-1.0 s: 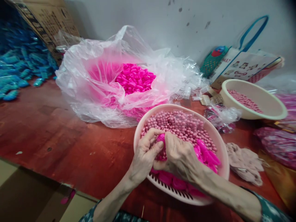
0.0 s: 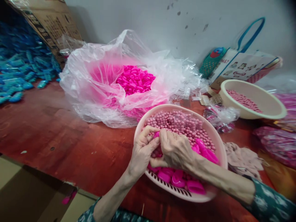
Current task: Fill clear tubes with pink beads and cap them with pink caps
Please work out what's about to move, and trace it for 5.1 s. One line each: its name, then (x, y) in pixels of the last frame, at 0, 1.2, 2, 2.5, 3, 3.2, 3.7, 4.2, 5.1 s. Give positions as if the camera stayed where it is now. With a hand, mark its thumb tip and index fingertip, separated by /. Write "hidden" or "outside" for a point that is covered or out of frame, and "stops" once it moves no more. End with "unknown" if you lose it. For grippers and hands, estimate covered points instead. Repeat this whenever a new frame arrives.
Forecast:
clear tube of pink beads: (157, 149) (158, 143) (140, 154) hidden hidden hidden hidden hidden hidden
bright pink cap: (157, 135) (158, 131) (139, 141) hidden hidden hidden hidden hidden hidden
clear tube of pink beads: hidden hidden (183, 121) (180, 122) (180, 125) (173, 142) (163, 142) (166, 143) (168, 146)
bright pink cap: hidden hidden hidden hidden hidden hidden (176, 158) (183, 135) (173, 139)
left hand: (162, 137)/(160, 134) (162, 136)/(160, 127) (141, 141)/(140, 135) unknown
right hand: (189, 150)/(165, 154) (161, 147)/(162, 137) (157, 164)/(152, 144) (186, 126)/(180, 120) (186, 126)/(189, 131) (179, 136)/(184, 144) (189, 161)/(180, 156) (188, 131)/(188, 127) (183, 146)/(174, 140)

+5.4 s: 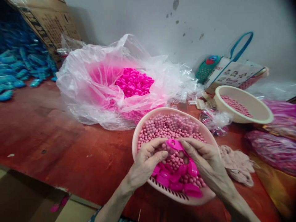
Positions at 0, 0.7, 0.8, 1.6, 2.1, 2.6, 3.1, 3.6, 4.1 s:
clear tube of pink beads: (170, 152) (162, 153) (162, 153) (165, 154) (166, 153) (169, 157) (167, 154) (164, 153) (165, 152)
bright pink cap: (174, 144) (169, 149) (169, 149) (170, 151) (171, 150) (175, 154) (175, 152) (171, 151) (170, 149)
left hand: (169, 152)/(172, 142) (171, 154)/(173, 152) (171, 154)/(173, 152) (173, 160)/(175, 157) (172, 157)/(173, 164) (175, 163)/(177, 166) (175, 158)/(175, 163) (175, 157)/(172, 165) (174, 156)/(172, 163)
right hand: (182, 145)/(175, 144) (174, 156)/(168, 148) (176, 157)/(168, 143) (191, 165)/(171, 147) (191, 163)/(169, 144) (192, 164)/(176, 154) (182, 160)/(174, 145) (178, 158)/(173, 142) (165, 161)/(172, 159)

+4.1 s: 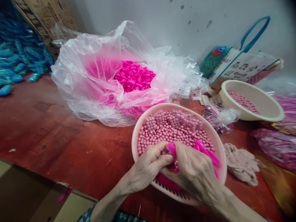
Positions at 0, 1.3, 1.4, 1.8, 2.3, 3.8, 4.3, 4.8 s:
bright pink cap: (172, 148) (163, 141) (163, 141) (163, 135) (161, 141) hidden hidden hidden
left hand: (176, 156)/(173, 162) (165, 146)/(169, 133) (165, 145)/(169, 136) (164, 141)/(163, 126) (164, 145)/(165, 137) unknown
right hand: (166, 161)/(174, 158) (162, 154)/(166, 147) (166, 152)/(168, 151) (158, 155)/(160, 134) (149, 159)/(167, 154) (191, 135)/(192, 137) (201, 121)/(198, 119) (201, 123)/(196, 122)

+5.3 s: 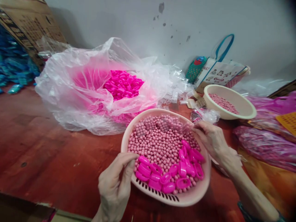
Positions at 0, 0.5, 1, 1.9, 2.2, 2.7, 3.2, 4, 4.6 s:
clear tube of pink beads: (187, 129) (160, 153) (158, 148) (163, 156) (162, 154) (163, 156) (162, 154) (157, 147) (158, 150)
bright pink cap: hidden hidden hidden hidden hidden hidden hidden (187, 141) (179, 135)
left hand: (133, 164)/(138, 158) (165, 160)/(165, 148) (160, 152)/(161, 145) (165, 161)/(167, 151) (163, 157)/(164, 148) (165, 162)/(168, 150) (161, 156)/(165, 147) (158, 151)/(157, 144) (160, 154)/(160, 146)
right hand: (195, 129)/(195, 133) (170, 154)/(172, 160) (182, 146)/(177, 140) (168, 163)/(167, 153) (169, 161)/(168, 149) (170, 163)/(167, 152) (176, 157)/(175, 154) (189, 146)/(184, 141) (178, 142)/(176, 131)

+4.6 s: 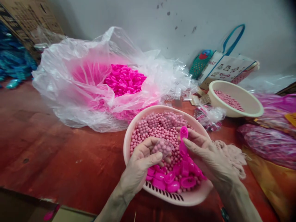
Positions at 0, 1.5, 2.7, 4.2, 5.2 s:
clear tube of pink beads: (162, 149) (162, 154) (161, 155) (159, 160) (158, 156)
bright pink cap: (184, 133) (168, 147) (167, 148) (163, 152) (161, 146)
left hand: (164, 153)/(164, 145) (166, 155)/(169, 147) (164, 154)/(164, 150) (165, 159)/(166, 146) (162, 155)/(160, 137)
right hand: (184, 141)/(180, 130) (177, 156)/(169, 144) (176, 159)/(170, 147) (167, 168)/(164, 157) (154, 171)/(160, 145)

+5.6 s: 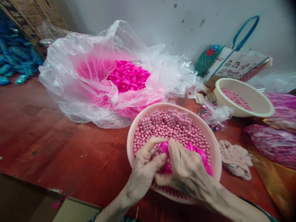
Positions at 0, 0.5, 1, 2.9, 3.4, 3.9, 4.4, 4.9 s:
clear tube of pink beads: (161, 158) (162, 152) (163, 160) (102, 157) hidden hidden hidden hidden
bright pink cap: (164, 147) (165, 140) (165, 149) (100, 141) hidden hidden hidden hidden
clear tube of pink beads: hidden hidden hidden (187, 124) (187, 122) (183, 135) (164, 150) (166, 152)
left hand: (167, 154)/(168, 143) (166, 148)/(164, 133) (171, 154)/(171, 147) (111, 148)/(101, 135) unknown
right hand: (168, 159)/(168, 157) (161, 160)/(163, 141) (166, 159)/(166, 161) (165, 156)/(168, 133) (188, 123)/(189, 121) (190, 133)/(188, 127) (192, 167)/(184, 156) (189, 152)/(190, 157)

